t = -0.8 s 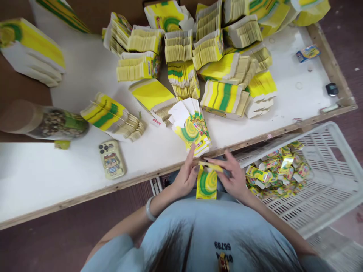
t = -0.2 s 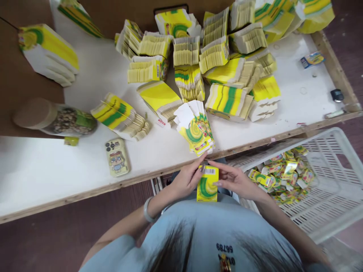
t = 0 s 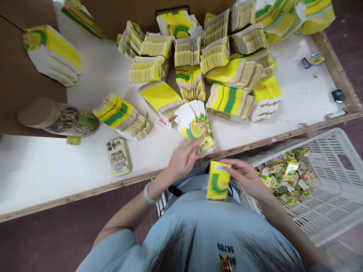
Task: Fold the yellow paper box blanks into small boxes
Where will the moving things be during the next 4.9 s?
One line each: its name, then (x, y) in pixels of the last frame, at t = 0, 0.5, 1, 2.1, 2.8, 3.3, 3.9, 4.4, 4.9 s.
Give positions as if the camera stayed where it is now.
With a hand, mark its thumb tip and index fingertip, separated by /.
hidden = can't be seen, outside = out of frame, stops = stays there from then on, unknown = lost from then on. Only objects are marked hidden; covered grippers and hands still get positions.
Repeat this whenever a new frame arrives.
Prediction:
yellow paper box with green swirl: (192, 126) (194, 122) (218, 142) (215, 182) (212, 184) (295, 177) (291, 174) stops
yellow paper box with green swirl: hidden hidden (195, 130) (195, 130) (195, 130) (193, 126) (216, 141) (228, 152) (214, 169)
left hand: (197, 149)/(204, 138) (189, 102)/(188, 105) (210, 160)/(203, 119) unknown
right hand: (230, 168)/(222, 162) (259, 149)/(271, 135) (215, 145)/(211, 133) (222, 173)/(219, 165) (220, 187)/(209, 166) (300, 161)/(314, 152) (214, 145)/(224, 128) (226, 153)/(217, 143) (218, 168)/(219, 158)

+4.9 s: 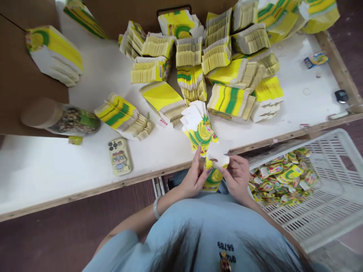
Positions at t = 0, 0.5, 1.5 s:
yellow paper box with green swirl: (215, 171) (209, 181) (287, 178)
left hand: (209, 172)/(207, 149) (203, 171)/(206, 150) (196, 116)/(185, 107)
right hand: (219, 169)/(220, 159) (217, 179)/(216, 165) (288, 165)/(297, 156)

